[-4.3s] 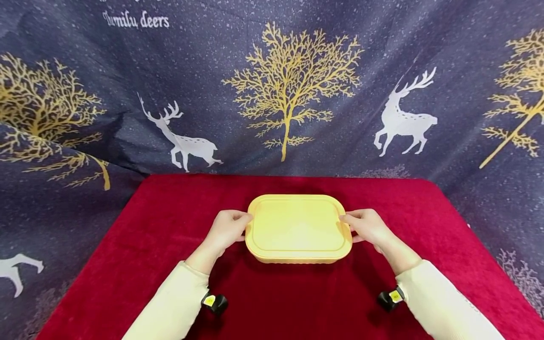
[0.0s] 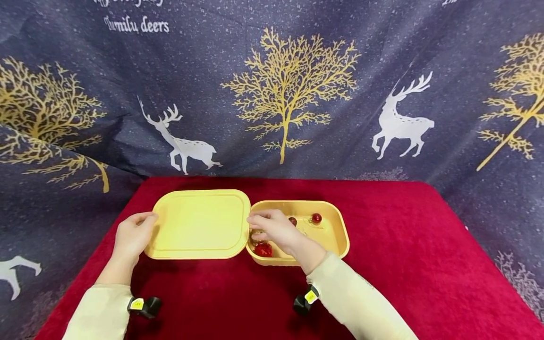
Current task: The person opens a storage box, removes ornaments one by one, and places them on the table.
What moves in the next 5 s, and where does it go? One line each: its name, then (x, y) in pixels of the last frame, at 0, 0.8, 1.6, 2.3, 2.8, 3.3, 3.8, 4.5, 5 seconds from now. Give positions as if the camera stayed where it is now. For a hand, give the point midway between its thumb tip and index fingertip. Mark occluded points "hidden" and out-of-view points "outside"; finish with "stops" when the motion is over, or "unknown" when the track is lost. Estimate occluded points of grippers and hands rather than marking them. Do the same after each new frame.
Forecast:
yellow plastic lid: (199, 223) (185, 229) (185, 237) stops
left hand: (152, 215) (143, 220) (153, 225) (159, 231) (171, 225) (194, 215) (221, 219) (248, 226) (248, 226)
right hand: (246, 218) (218, 229) (210, 241) (210, 243) (207, 240) (222, 238) (243, 236) (258, 229) (255, 233)

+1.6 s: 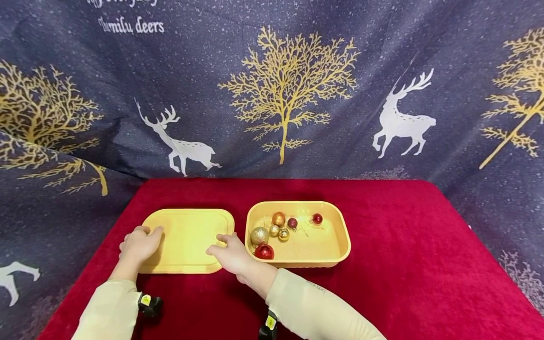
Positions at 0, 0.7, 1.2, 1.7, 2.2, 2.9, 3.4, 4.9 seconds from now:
large gold glitter ornament: (259, 236) (259, 236) (259, 236) (259, 236) (259, 236) (259, 236) (260, 238) (280, 232)
left hand: (152, 227) (158, 233) (170, 228) (193, 218) (220, 221) (247, 227) stops
right hand: (209, 244) (209, 246) (206, 243) (221, 241) (242, 238) (258, 231) (255, 235) (277, 228)

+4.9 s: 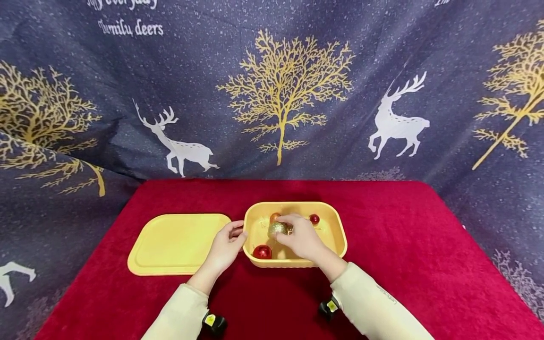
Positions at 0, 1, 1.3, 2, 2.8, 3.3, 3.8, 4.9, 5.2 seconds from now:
large gold glitter ornament: (277, 231) (300, 233) (310, 232) (331, 227) (354, 226) (360, 226) (359, 226) (361, 235) (361, 235)
right hand: (275, 228) (300, 231) (310, 229) (332, 224) (356, 224) (361, 223) (360, 223) (361, 220) (357, 218)

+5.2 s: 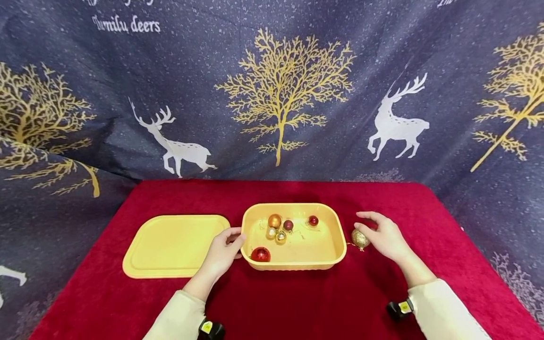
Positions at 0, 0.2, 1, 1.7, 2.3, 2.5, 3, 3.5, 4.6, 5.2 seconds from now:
right hand: (356, 220) (355, 219) (330, 224) (297, 234) (278, 241) (271, 245) (262, 248) stops

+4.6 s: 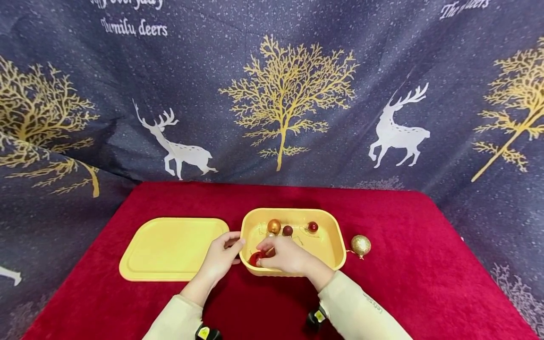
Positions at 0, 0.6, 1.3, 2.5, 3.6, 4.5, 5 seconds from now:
large shiny red ornament: (258, 260) (262, 256) (276, 252) (292, 247) (305, 244) (318, 237) (327, 235)
right hand: (256, 258) (258, 255) (272, 250) (290, 247) (305, 243) (319, 236) (328, 234)

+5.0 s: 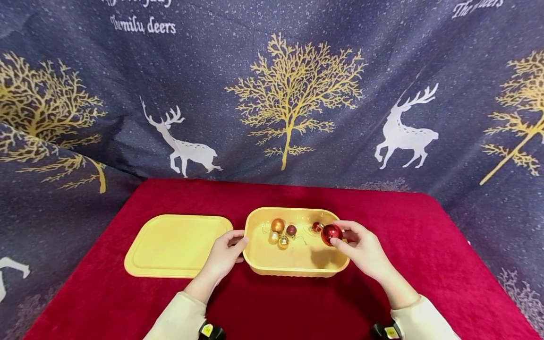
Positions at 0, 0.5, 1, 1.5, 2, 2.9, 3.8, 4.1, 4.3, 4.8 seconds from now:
large shiny red ornament: (332, 235) (341, 231) (352, 226) (362, 225) (368, 224) (371, 224) (368, 225) (368, 225) (368, 225) (363, 223)
right hand: (333, 234) (342, 229) (353, 228) (363, 224) (368, 223) stops

